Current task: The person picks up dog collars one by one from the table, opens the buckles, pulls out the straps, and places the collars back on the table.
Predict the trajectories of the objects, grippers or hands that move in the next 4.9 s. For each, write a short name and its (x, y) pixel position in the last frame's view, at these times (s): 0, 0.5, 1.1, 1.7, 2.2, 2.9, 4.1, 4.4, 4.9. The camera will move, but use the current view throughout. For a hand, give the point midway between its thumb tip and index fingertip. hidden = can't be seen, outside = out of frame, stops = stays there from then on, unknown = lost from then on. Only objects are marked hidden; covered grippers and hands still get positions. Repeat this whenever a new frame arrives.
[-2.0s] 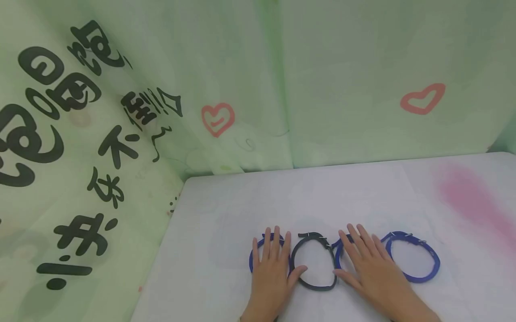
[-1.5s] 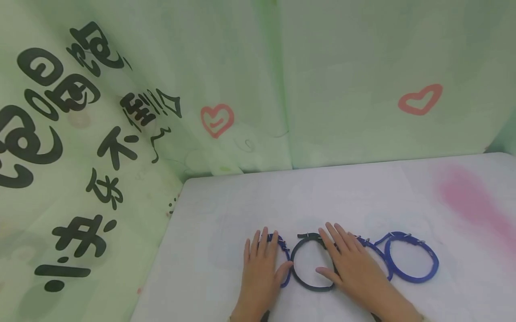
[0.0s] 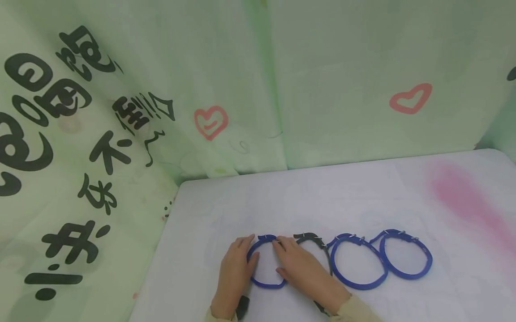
blue dog collar: (268, 261) (267, 262) (266, 262) (265, 259) (268, 256) (283, 253) (311, 249) (316, 249) (321, 246)
left hand: (263, 241) (262, 246) (260, 246) (255, 244) (257, 241) (270, 240) (295, 237) (300, 238) (303, 232)
right hand: (282, 254) (284, 256) (284, 256) (281, 250) (287, 244) (302, 240) (326, 230) (332, 229) (336, 227)

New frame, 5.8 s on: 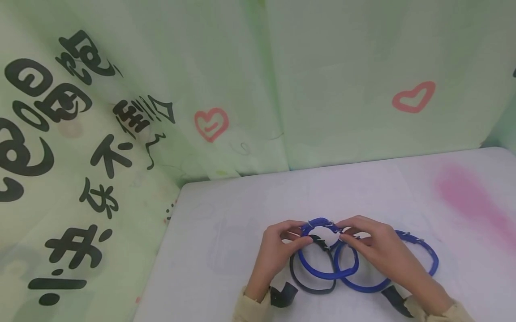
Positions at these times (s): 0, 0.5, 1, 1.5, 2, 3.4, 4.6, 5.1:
blue dog collar: (328, 250) (330, 251) (333, 252) (338, 252) (339, 251) (335, 249) (330, 249) (327, 250)
left hand: (316, 229) (319, 231) (321, 231) (325, 232) (327, 233) (327, 233) stops
right hand: (342, 231) (335, 224) (328, 224) (330, 220) (335, 214) (339, 214) (331, 220) (332, 223)

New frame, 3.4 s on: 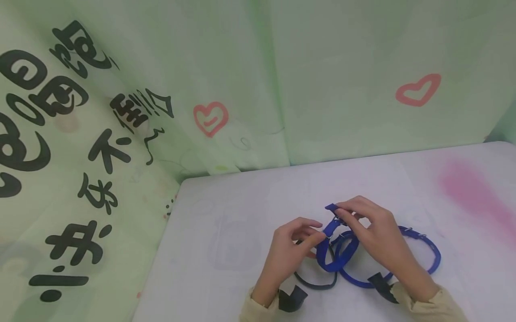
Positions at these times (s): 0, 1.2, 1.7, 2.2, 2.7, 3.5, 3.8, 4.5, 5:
left hand: (330, 228) (333, 228) (333, 229) (335, 231) (339, 232) (337, 229) (340, 230) stops
right hand: (341, 208) (334, 215) (334, 217) (336, 218) (338, 214) stops

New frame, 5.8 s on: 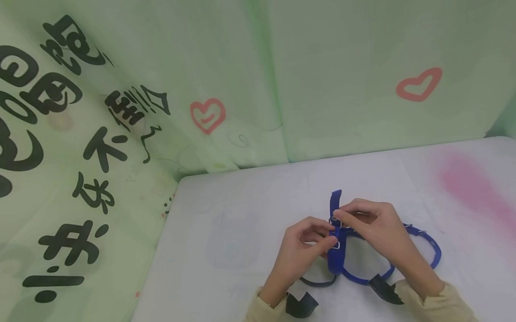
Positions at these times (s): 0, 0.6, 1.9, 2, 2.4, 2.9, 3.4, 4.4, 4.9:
blue dog collar: (336, 239) (335, 240) (331, 235) (331, 235) (332, 234) (331, 231) stops
left hand: (340, 231) (336, 228) (317, 218) (317, 217) (316, 217) (309, 215) (300, 208) (294, 203) (292, 203)
right hand: (339, 213) (335, 217) (342, 214) (342, 214) (344, 212) (351, 211) (353, 211) (362, 210) (364, 212)

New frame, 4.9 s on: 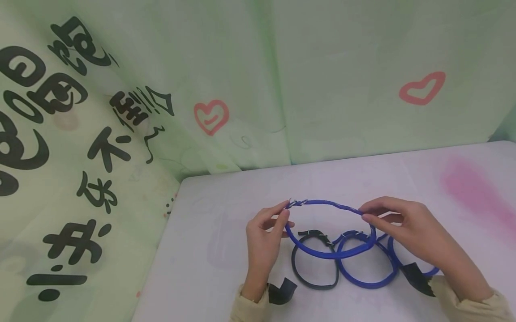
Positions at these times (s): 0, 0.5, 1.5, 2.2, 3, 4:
blue dog collar: (331, 230) (331, 250) (340, 268) (338, 263) (335, 261) (334, 254)
left hand: (295, 204) (289, 204) (299, 206) (302, 204) (299, 206) (284, 199)
right hand: (367, 214) (379, 207) (336, 211) (307, 232) (310, 238) (322, 243)

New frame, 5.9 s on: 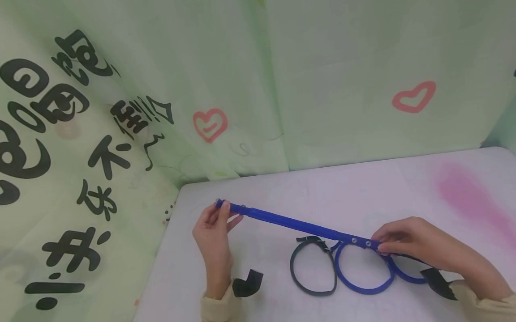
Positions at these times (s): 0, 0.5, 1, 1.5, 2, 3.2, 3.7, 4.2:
blue dog collar: (313, 229) (310, 227) (310, 226) (312, 225) (314, 221) (317, 201) (316, 192) (315, 189)
left hand: (236, 201) (230, 202) (225, 204) (227, 205) (230, 206) (240, 198) (243, 192) (247, 189)
right hand: (380, 245) (397, 244) (414, 241) (415, 238) (416, 229) (407, 191) (400, 183) (393, 179)

